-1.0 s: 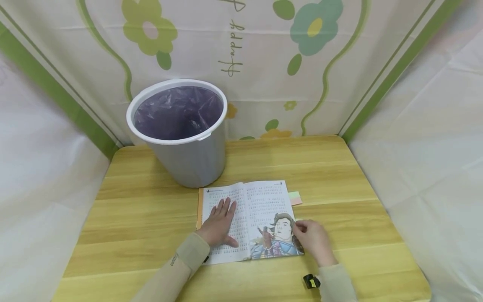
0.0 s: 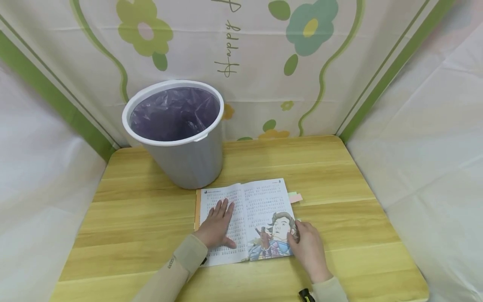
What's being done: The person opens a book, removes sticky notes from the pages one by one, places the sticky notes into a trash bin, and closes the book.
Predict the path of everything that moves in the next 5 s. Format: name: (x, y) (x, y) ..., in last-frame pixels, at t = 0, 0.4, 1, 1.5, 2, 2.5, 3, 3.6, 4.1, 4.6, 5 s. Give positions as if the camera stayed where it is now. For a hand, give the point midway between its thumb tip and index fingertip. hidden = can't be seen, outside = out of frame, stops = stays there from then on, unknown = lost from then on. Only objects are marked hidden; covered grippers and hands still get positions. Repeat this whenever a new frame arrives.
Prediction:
right hand: (293, 230) (292, 231) (291, 230) (271, 239) (260, 241) (242, 251) (236, 256) (231, 258) (234, 261) (234, 262) (241, 260)

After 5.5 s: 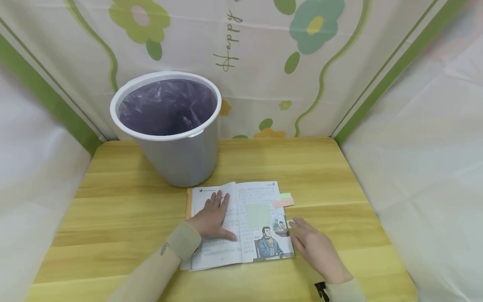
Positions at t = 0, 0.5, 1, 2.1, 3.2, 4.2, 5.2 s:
right hand: (291, 233) (274, 224) (261, 224) (261, 221) (258, 221) (260, 215) (266, 209)

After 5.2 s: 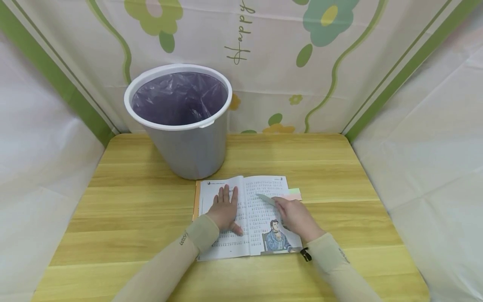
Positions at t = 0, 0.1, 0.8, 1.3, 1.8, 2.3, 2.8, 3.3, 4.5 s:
large green square sticky note: (266, 200) (267, 199) (277, 192) (289, 182) (297, 172) (298, 159) (288, 134) (262, 90) hidden
right hand: (274, 203) (274, 203) (286, 195) (297, 188) (306, 177) (307, 164) (297, 140) (268, 95) unknown

